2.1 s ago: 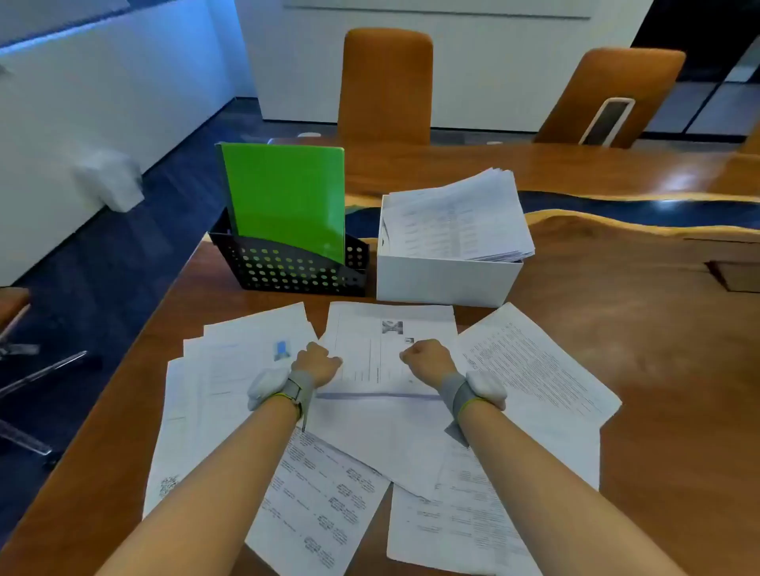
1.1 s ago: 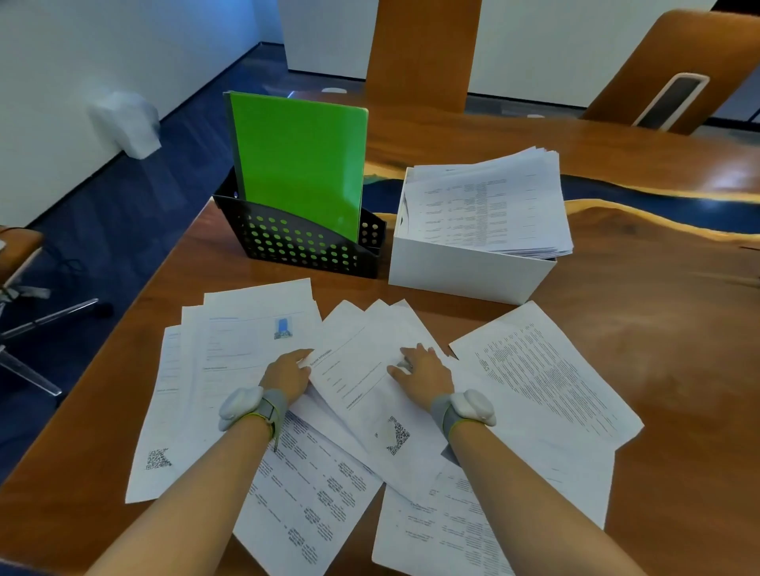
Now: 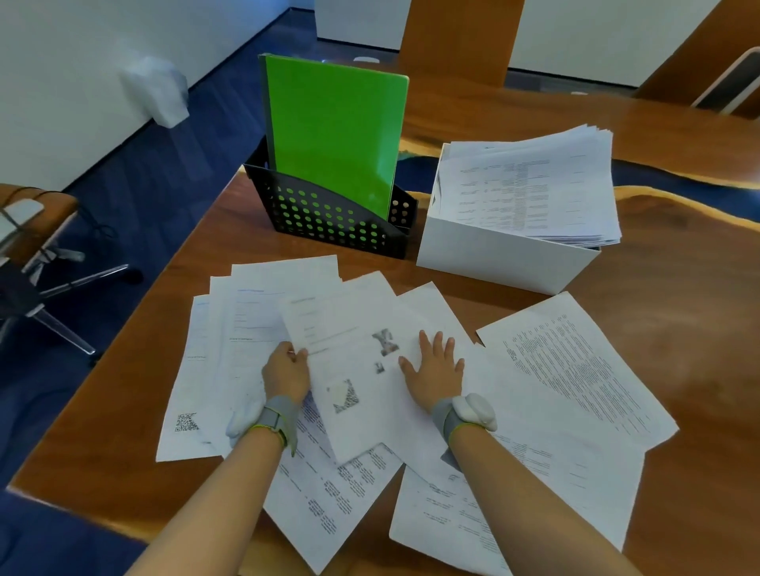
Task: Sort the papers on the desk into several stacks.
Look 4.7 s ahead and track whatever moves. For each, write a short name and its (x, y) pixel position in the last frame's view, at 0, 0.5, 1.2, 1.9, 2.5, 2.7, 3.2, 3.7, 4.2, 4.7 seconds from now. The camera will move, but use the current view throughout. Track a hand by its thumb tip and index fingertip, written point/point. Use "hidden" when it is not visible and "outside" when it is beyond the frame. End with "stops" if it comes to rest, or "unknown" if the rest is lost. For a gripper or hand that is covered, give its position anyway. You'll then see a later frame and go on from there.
sheet with grey photo and QR code: (350, 362) (345, 353) (219, 309) (208, 300) (203, 295) (213, 294) (218, 296) (218, 296) (218, 296) hidden
sheet with yellow photo and QR code: (261, 338) (261, 338) (239, 328) (257, 323) (304, 333) (317, 333) (329, 332) (322, 297) (240, 278) (193, 280)
sheet with building photo and QR code: (192, 380) (192, 380) (192, 380) (209, 386) (270, 366) (279, 369) (282, 383) stops
blank white sheet: (285, 270) (285, 270) hidden hidden (375, 270) (380, 271) (389, 276) stops
bunch of blank white sheets: (445, 368) (445, 368) (390, 355) (440, 380) (516, 405) (530, 402) (539, 400) stops
sheet printed with dense table: (330, 481) (330, 481) (267, 442) (280, 441) (314, 450) (327, 447) (347, 436) stops
left hand: (302, 348)/(304, 357) (297, 371)/(280, 348) (167, 313)/(158, 296) (247, 335)/(236, 302) (247, 334)/(243, 303) (256, 330)/(254, 302) (307, 340)/(308, 331) (310, 304)/(307, 304) (225, 274)/(210, 287) (181, 276)/(178, 285)
right hand: (403, 355)/(424, 330) (412, 366)/(432, 340) (310, 360)/(324, 331) (317, 362)/(335, 333) (336, 367)/(364, 335) (342, 367)/(368, 336) (367, 358)/(391, 334) (386, 333)/(420, 318) (332, 304)/(331, 312) (288, 296)/(285, 304)

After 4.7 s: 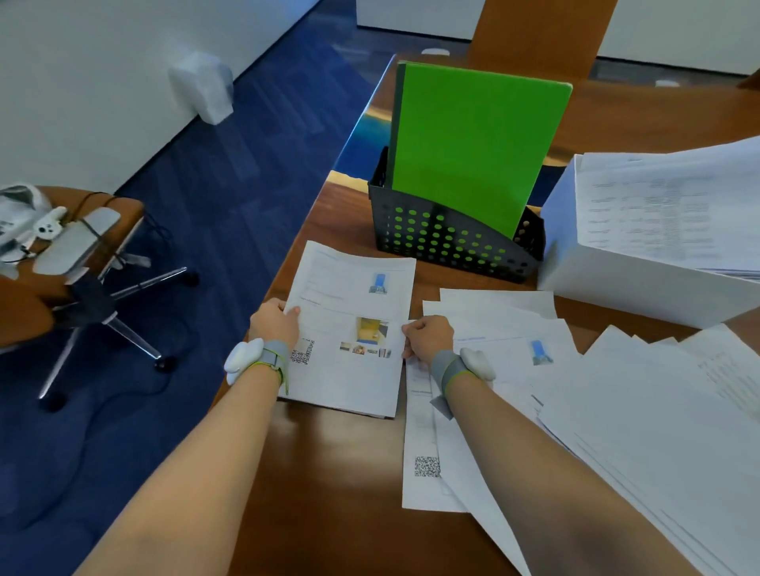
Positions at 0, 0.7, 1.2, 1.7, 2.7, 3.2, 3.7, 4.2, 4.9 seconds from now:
blank white sheet: hidden hidden (441, 328) (473, 345) (399, 359) (339, 494) (310, 500) (319, 495) (319, 495)
sheet with building photo and QR code: (422, 422) (422, 422) (422, 422) (422, 422) (422, 422) (422, 422) (422, 422) (444, 413) (497, 294)
sheet with blue portrait photo: (511, 368) (511, 368) (503, 378) (544, 389) stops
left hand: (294, 305)/(291, 314) (368, 358)/(349, 314) (398, 350)/(398, 340) (453, 374)/(443, 383) (316, 337)/(316, 347) (359, 431)/(347, 402) (349, 449)/(330, 418) (433, 394)/(423, 395) (413, 291)/(409, 305)
right hand: (408, 327)/(406, 337) (412, 318)/(418, 331) (481, 385)/(489, 373) (493, 407)/(516, 377) (456, 349)/(462, 355) (395, 457)/(405, 465) (449, 420)/(459, 400) (484, 422)/(505, 393) (572, 351)/(537, 347)

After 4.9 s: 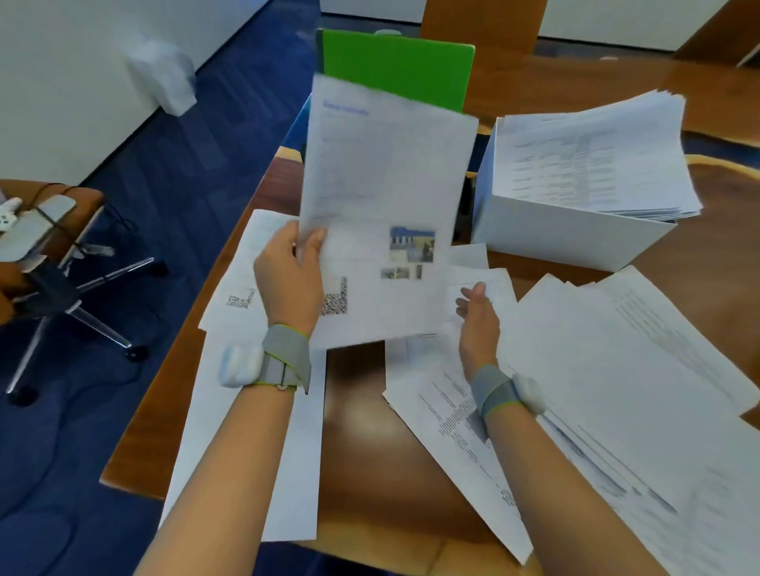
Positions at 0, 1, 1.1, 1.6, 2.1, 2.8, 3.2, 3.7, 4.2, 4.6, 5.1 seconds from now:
blank white sheet: (261, 433) (261, 433) (261, 433) (261, 433) (261, 433) (261, 433) (261, 433) (261, 433) (261, 433) (257, 420) (297, 429)
sheet with building photo and QR code: (382, 220) (463, 349) (465, 337) (460, 237) (442, 240) (407, 262) (326, 296) (285, 276) (278, 276) stops
sheet with blue portrait photo: (475, 303) (488, 276) (502, 274) (452, 147) hidden hidden hidden hidden hidden hidden hidden
left hand: (318, 227)/(319, 242) (424, 319)/(421, 330) (426, 307)/(420, 320) (416, 234)/(409, 204) (384, 239)/(384, 221) (344, 268)/(341, 270) (271, 295)/(266, 298) (231, 273)/(219, 261) (294, 297)/(295, 284) (286, 323)/(289, 308) (286, 319)/(288, 310)
right hand: (480, 285)/(457, 288) (505, 339)/(512, 345) (505, 336)/(512, 347) (493, 282)/(516, 284) (489, 248)/(494, 239) (455, 277)/(449, 269) (375, 310)/(376, 314) (332, 287)/(329, 291) (336, 281)/(343, 290) (325, 345)/(330, 341) (359, 354)/(371, 358)

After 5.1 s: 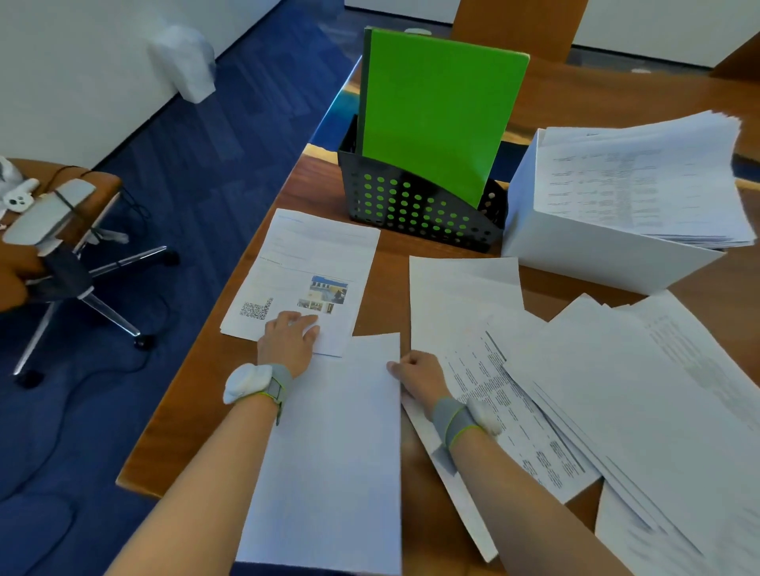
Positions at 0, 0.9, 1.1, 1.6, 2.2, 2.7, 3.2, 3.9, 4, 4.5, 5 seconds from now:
blank white sheet: (329, 445) (429, 396) (438, 389) (440, 387) (456, 337) (484, 339) (497, 255) (472, 364) (465, 367) (449, 362) (449, 362)
blank white sheet: (463, 303) (463, 303) (463, 303) (463, 303) (530, 288) (538, 286) (484, 260) (465, 274) (458, 281) (463, 285) (463, 285)
bunch of blank white sheets: (629, 410) (629, 410) (629, 410) (629, 410) (629, 410) (629, 410) (629, 410) (629, 410) (629, 410) (631, 416) (614, 407)
left hand: (313, 325)/(314, 314) (353, 320)/(342, 288) (337, 320)/(330, 292) (417, 360)/(374, 317) (417, 306)/(400, 307) (458, 314)/(435, 313) (447, 253)/(436, 247) (447, 328)/(430, 313) (438, 332)/(415, 316) (557, 372)/(543, 353) (594, 379)/(573, 365)
right hand: (388, 366)/(401, 372) (391, 371)/(412, 332) (399, 365)/(422, 325) (483, 326)/(511, 310) (541, 366)/(557, 343) (549, 365)/(557, 344) (570, 349)/(575, 338) (591, 352)/(572, 357) (587, 357)/(575, 363) (610, 379)/(603, 369) (624, 372)/(610, 364)

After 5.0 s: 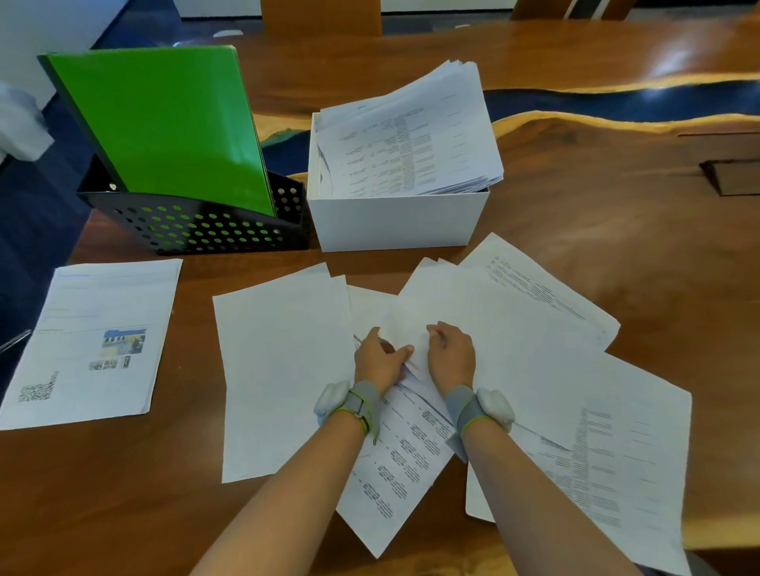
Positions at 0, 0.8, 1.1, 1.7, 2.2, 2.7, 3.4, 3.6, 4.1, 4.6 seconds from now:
bunch of blank white sheets: (493, 350) (362, 375) (339, 380) (281, 372) (291, 375) (324, 395) (280, 231) (285, 246) stops
blank white sheet: (374, 309) (374, 309) (374, 309) (383, 360) (384, 380) hidden hidden hidden hidden hidden
left hand: (410, 346)/(393, 337) (273, 308)/(267, 319) (260, 344)/(250, 345) (225, 342)/(215, 340) (238, 343)/(231, 337) (278, 361)/(269, 352) (193, 238)/(169, 214) (196, 231)/(169, 215) (203, 238)/(176, 217) (229, 275)/(220, 262)
right hand: (436, 329)/(430, 324) (392, 314)/(403, 333) (371, 327)/(367, 334) (414, 326)/(439, 317) (405, 324)/(407, 344) (358, 316)/(350, 332) (293, 208)/(306, 187) (298, 212)/(318, 199) (308, 215)/(323, 207) (319, 262)/(322, 246)

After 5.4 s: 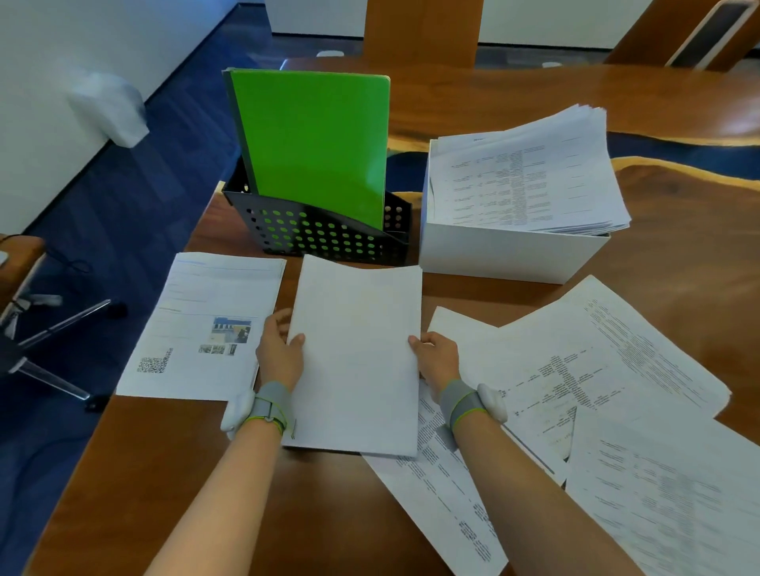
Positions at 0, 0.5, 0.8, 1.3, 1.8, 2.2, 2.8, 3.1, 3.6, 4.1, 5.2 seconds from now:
bunch of blank white sheets: (354, 354) (338, 340) stops
sheet printed with dense table: (439, 475) (427, 452) (473, 459) (494, 431) (535, 443) (529, 447) (567, 413) (555, 416) (553, 368) (522, 417) (487, 445)
sheet printed with table: (570, 380) (570, 380) (570, 380) (628, 394) (636, 393) (622, 390) (614, 332) (615, 339) (608, 296) (584, 360) hidden
sheet printed with faint table: (671, 499) (671, 499) (671, 499) (671, 499) (671, 499) (671, 499) (671, 499) (671, 499) (671, 499) (703, 528) (570, 382)
left hand: (304, 337)/(292, 312) (373, 376)/(363, 347) (368, 370)/(361, 347) (435, 395)/(419, 365) (476, 394)/(461, 329) (462, 361)/(450, 350) (517, 349)/(498, 304) (514, 376)/(492, 330) (490, 346)/(473, 340) (518, 409)/(507, 370) (487, 395)/(485, 405)
right hand: (409, 338)/(408, 344) (421, 339)/(429, 330) (446, 385)/(473, 355) (507, 360)/(539, 344) (564, 378)/(580, 364) (563, 371)/(568, 357) (611, 378)/(615, 394) (624, 408)/(637, 406) (648, 429)/(648, 422) (655, 441)/(654, 433) (607, 408)/(656, 406)

